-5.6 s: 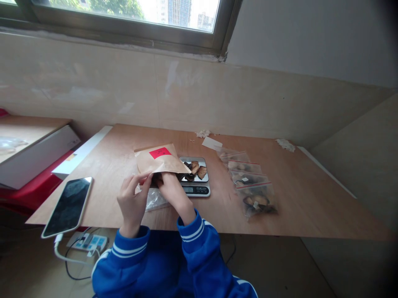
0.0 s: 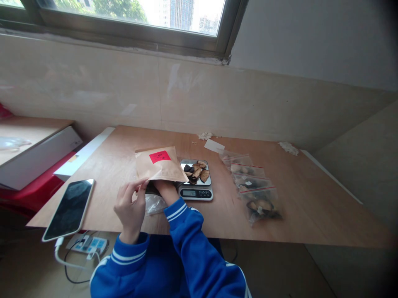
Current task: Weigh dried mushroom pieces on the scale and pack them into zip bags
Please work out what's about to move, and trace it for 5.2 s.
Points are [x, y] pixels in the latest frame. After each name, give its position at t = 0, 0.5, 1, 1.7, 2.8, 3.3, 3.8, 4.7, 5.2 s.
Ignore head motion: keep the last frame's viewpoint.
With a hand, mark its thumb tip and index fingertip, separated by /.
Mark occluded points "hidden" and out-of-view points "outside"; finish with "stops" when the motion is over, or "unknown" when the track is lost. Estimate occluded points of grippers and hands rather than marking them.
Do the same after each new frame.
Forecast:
brown paper pouch with red label: [160, 166] [160, 166] [160, 166] [163, 164] [152, 142] stops
clear zip bag with red seal: [155, 204] [155, 204] [155, 204] [155, 204] [155, 204] [155, 204] [162, 183] [148, 174] [154, 174]
left hand: [146, 183]/[146, 182] [146, 183]/[146, 181] [146, 182]/[145, 180] [146, 174]/[145, 172] [127, 141]/[125, 140] [168, 184]/[164, 188] [165, 186]/[165, 192] [151, 185]/[150, 196] [159, 186]/[158, 194]

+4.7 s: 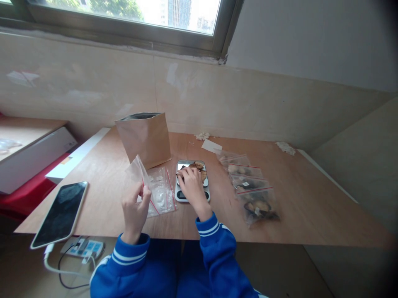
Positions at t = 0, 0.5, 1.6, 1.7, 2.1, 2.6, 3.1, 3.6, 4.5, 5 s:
clear zip bag with red seal: [139, 178] [146, 178] [165, 170] [166, 171] [167, 175] [167, 175] [173, 177] [174, 180] [173, 180] [169, 182]
dried mushroom pieces: [195, 171] [195, 171] [193, 173] [193, 173] [196, 174] [211, 180] [188, 168] [175, 174] [189, 170] [189, 170]
left hand: [146, 188]/[145, 199] [154, 188]/[154, 197] [162, 167]/[165, 176] [164, 167]/[166, 177] [164, 172]/[167, 179] [164, 173]/[167, 179] [170, 174]/[175, 174] [169, 176]/[174, 171] [166, 177]/[171, 176] [166, 177]/[170, 171]
right hand: [181, 175]/[177, 173] [170, 180]/[169, 181] [189, 178]/[205, 167] [188, 178]/[203, 167] [197, 179]/[201, 170] [209, 176]/[206, 174] [180, 166]/[176, 164] [174, 161]/[176, 149] [208, 185]/[213, 182] [191, 158]/[189, 152]

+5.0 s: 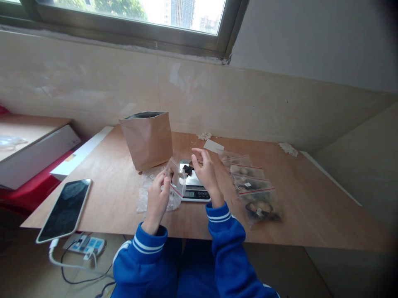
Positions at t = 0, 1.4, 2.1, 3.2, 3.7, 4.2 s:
dried mushroom pieces: [188, 170] [177, 166] [172, 178] [173, 179] [176, 182] [169, 180]
left hand: [168, 176]/[172, 170] [168, 177]/[173, 173] [159, 177]/[163, 172] [166, 177]/[169, 168] [166, 179]/[169, 168] [158, 178]/[161, 167]
right hand: [194, 157]/[191, 152] [173, 168]/[173, 156] [186, 167]/[183, 162] [192, 159]/[189, 159] [173, 173]/[171, 166] [185, 176]/[182, 174]

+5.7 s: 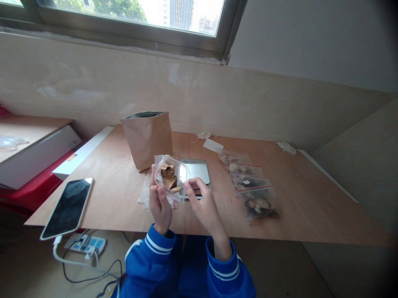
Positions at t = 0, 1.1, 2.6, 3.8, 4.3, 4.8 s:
clear zip bag with red seal: [170, 177] [191, 188] [192, 194] [193, 196] stops
dried mushroom pieces: [169, 177] [192, 195] [192, 197] [193, 199] stops
left hand: [161, 188]/[168, 193] [174, 175]/[175, 177] [174, 182]/[174, 182] [178, 184]/[177, 185] [178, 184]/[176, 183] [181, 187]/[181, 186]
right hand: [186, 184]/[184, 187] [215, 175]/[206, 182] [214, 185]/[210, 184] [211, 186]/[209, 187] [213, 186]/[210, 186] [209, 187]/[206, 188]

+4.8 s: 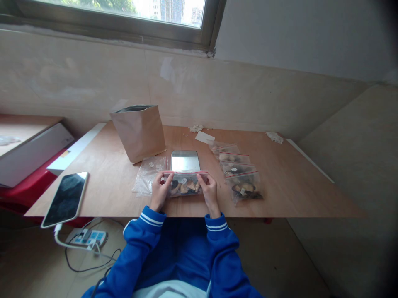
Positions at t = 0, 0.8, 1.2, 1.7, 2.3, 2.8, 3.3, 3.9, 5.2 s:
clear zip bag with red seal: [185, 185] [185, 185] [185, 186] [186, 188] [182, 187] [181, 188] [182, 186] [184, 187] [215, 149]
dried mushroom pieces: [185, 187] [185, 187] [185, 188] [186, 190] [182, 190] [181, 190] [182, 188] [184, 191] [216, 154]
left hand: [173, 175]/[173, 175] [174, 175]/[175, 176] [176, 177]/[176, 176] [180, 179]/[180, 179] [179, 181]/[180, 179] [179, 180]/[180, 180] [177, 178]/[178, 178] [174, 178]/[176, 177] [164, 175]/[175, 185]
right hand: [199, 174]/[197, 176] [198, 175]/[197, 176] [196, 176]/[196, 176] [193, 179]/[193, 178] [186, 179]/[185, 176] [184, 178]/[182, 183] [184, 177]/[185, 181] [192, 177]/[192, 181] [227, 141]/[227, 145]

